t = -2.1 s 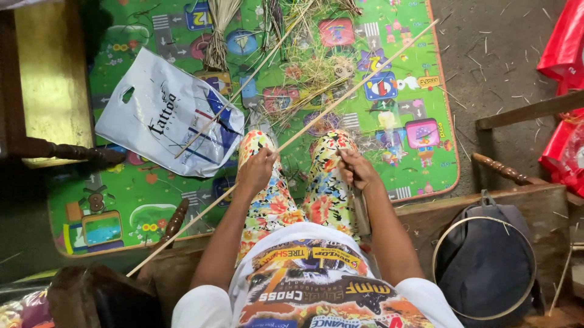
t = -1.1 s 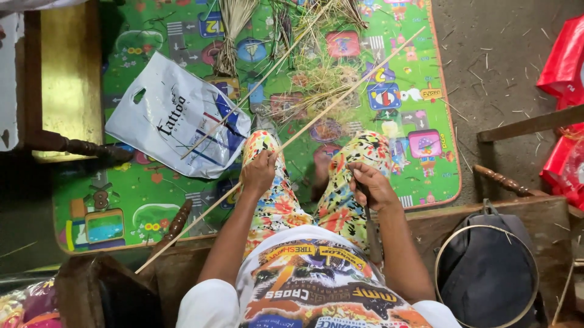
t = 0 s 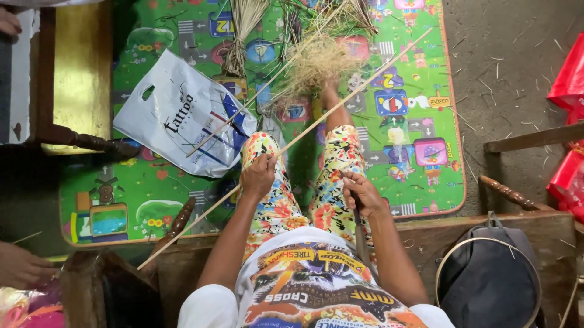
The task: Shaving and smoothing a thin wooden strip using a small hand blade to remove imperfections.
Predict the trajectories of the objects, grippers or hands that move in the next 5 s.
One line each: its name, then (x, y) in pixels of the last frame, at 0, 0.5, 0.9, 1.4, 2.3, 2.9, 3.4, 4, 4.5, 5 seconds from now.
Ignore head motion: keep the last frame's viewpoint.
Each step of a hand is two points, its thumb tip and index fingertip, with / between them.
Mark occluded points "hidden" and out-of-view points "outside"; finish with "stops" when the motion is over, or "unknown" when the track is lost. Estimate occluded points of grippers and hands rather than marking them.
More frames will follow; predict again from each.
long thin wooden strip: (285, 149) (286, 151) (282, 154) (283, 155) (283, 151) (291, 150) (359, 131) (381, 133) (375, 128) (372, 135)
dark metal knife: (358, 223) (359, 223) (354, 218) (347, 203) (357, 177) (378, 166) (355, 182) (387, 173) (356, 193) (391, 175)
left hand: (277, 159)/(271, 160) (280, 159)/(274, 161) (281, 159)/(275, 161) (282, 160)/(276, 162) (281, 156)/(277, 161) (287, 153)/(283, 159) (312, 158)/(312, 170) (287, 174)/(289, 174) (326, 161)/(325, 162) (291, 178)/(294, 178)
right hand: (343, 179)/(340, 174) (349, 176)/(344, 178) (342, 172)/(341, 176) (341, 158)/(339, 160) (353, 133)/(348, 132) (389, 127)/(383, 126) (351, 143)/(351, 137) (389, 131)/(392, 124) (341, 156)/(341, 143) (383, 136)/(385, 125)

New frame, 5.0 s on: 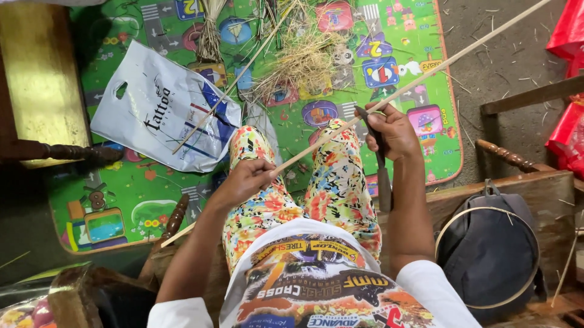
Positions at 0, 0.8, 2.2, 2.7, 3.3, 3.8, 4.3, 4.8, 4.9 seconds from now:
long thin wooden strip: (356, 119) (350, 119) (327, 135) (320, 140) (301, 155) (280, 136) (311, 126) stops
dark metal knife: (381, 159) (389, 148) (372, 165) (388, 155) (440, 134) (494, 106) (346, 159) (328, 176) (329, 174)
left hand: (274, 174)/(279, 174) (293, 152)/(293, 147) (280, 163)/(287, 165) (241, 186)/(250, 186) (185, 217)/(194, 220) (187, 206)/(191, 211) (301, 143)/(302, 141) (295, 145)/(294, 146) (294, 146)/(293, 146)
right hand: (369, 119)/(370, 107) (385, 105)/(386, 95) (360, 123)/(360, 110) (377, 114)/(377, 101) (439, 88)/(435, 80) (504, 60)/(511, 55) (335, 113)/(338, 106) (307, 139)/(308, 126) (308, 138)/(309, 127)

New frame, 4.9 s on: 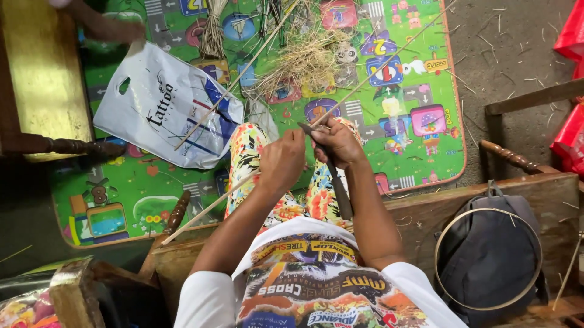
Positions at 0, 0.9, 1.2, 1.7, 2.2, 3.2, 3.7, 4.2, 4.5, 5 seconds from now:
long thin wooden strip: (312, 126) (299, 143) (289, 140) (269, 155) (258, 172) (185, 197) (269, 160) (261, 171) (257, 182) (229, 206)
dark metal knife: (332, 171) (393, 137) (362, 146) (355, 155) (372, 140) (462, 128) (372, 140) (347, 161) (381, 143) (426, 134)
left hand: (298, 142)/(297, 142) (223, 194)/(230, 192) (290, 143)/(290, 145) (297, 143)/(298, 142) (266, 173)/(263, 173) (156, 225)/(160, 222) (274, 164)/(276, 162) (295, 143)/(297, 149) (278, 170)/(282, 175) (223, 208)/(233, 203)
right hand: (312, 135)/(313, 123) (385, 90)/(388, 84) (351, 102)/(352, 93) (342, 113)/(343, 101) (366, 95)/(367, 87) (481, 68)/(480, 63) (366, 93)/(365, 87) (332, 121)/(333, 113) (375, 98)/(377, 94) (435, 79)/(436, 74)

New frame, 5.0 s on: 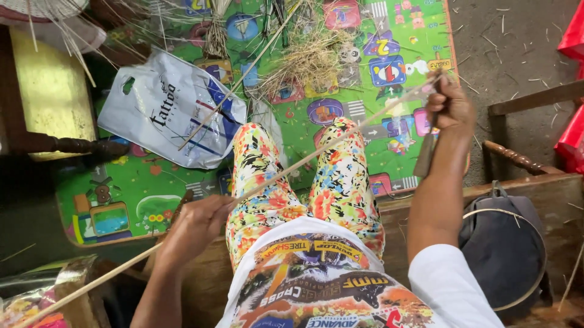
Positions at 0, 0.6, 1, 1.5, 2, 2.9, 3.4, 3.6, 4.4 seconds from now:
long thin wooden strip: (233, 203) (203, 171) (209, 172) (223, 179) (233, 193) (240, 197) (223, 205) (238, 203) (231, 196)
dark metal knife: (431, 132) (435, 60) (443, 83) (426, 95) (366, 156) (329, 188) (331, 190) (332, 191) (323, 178)
left hand: (228, 205)/(237, 200) (230, 140)/(230, 143) (236, 137)/(232, 134) (253, 146)/(251, 144) (266, 150)/(262, 153) (276, 158)/(279, 152) (279, 162)/(281, 157) (277, 163)/(281, 155) (265, 153)/(263, 153)
right hand: (441, 76)/(441, 72) (410, 70)/(449, 23) (404, 65)/(404, 29) (386, 72)/(393, 50) (362, 104)/(356, 100) (322, 152)/(319, 154) (324, 150)/(320, 148) (324, 153)/(320, 153) (322, 140)/(316, 142)

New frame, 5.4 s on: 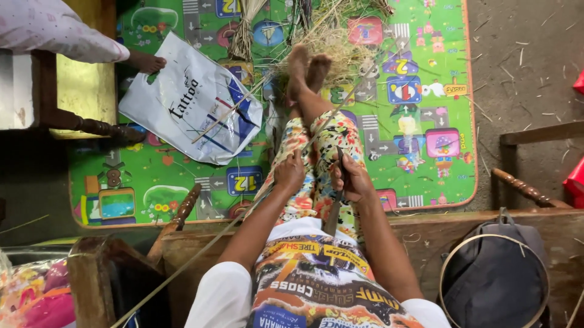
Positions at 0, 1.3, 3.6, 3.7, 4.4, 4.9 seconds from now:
long thin wooden strip: (251, 210) (333, 151) (341, 160) (344, 158) (291, 163) (238, 149)
dark metal knife: (339, 194) (350, 190) (345, 183) (350, 183) (355, 181) (361, 177)
left hand: (303, 161)/(300, 158) (331, 154)/(333, 151) (279, 223)/(286, 234) (288, 212)/(294, 228) (313, 194)/(311, 185) (293, 161)/(271, 150)
right hand: (344, 155)/(334, 155) (352, 151)/(351, 152) (359, 148)/(351, 148) (366, 147)/(354, 148) (375, 142)/(366, 143) (379, 142)/(371, 139)

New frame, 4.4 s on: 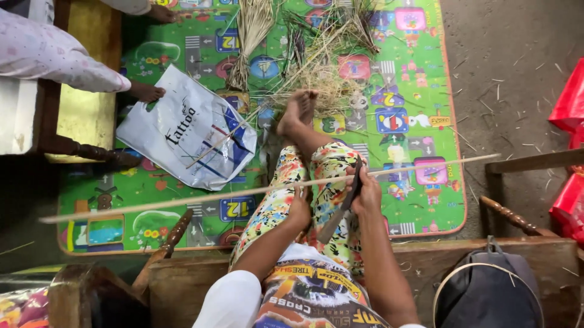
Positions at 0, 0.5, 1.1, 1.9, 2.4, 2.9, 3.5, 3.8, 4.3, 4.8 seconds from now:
long thin wooden strip: (283, 186) (232, 171) (245, 187) (260, 195) (251, 200) stops
dark metal knife: (345, 204) (351, 200) (340, 200) (336, 199) stops
left hand: (305, 218)/(303, 209) (285, 184)/(264, 173) (325, 195)/(316, 191) (321, 191)/(312, 199) (331, 195)/(313, 197) (329, 194)/(306, 199) (330, 192)/(308, 198) (333, 190)/(310, 195) stops
right hand: (363, 167)/(355, 167) (368, 167)/(360, 164) (354, 164)/(346, 164) (345, 165)/(341, 167) stops

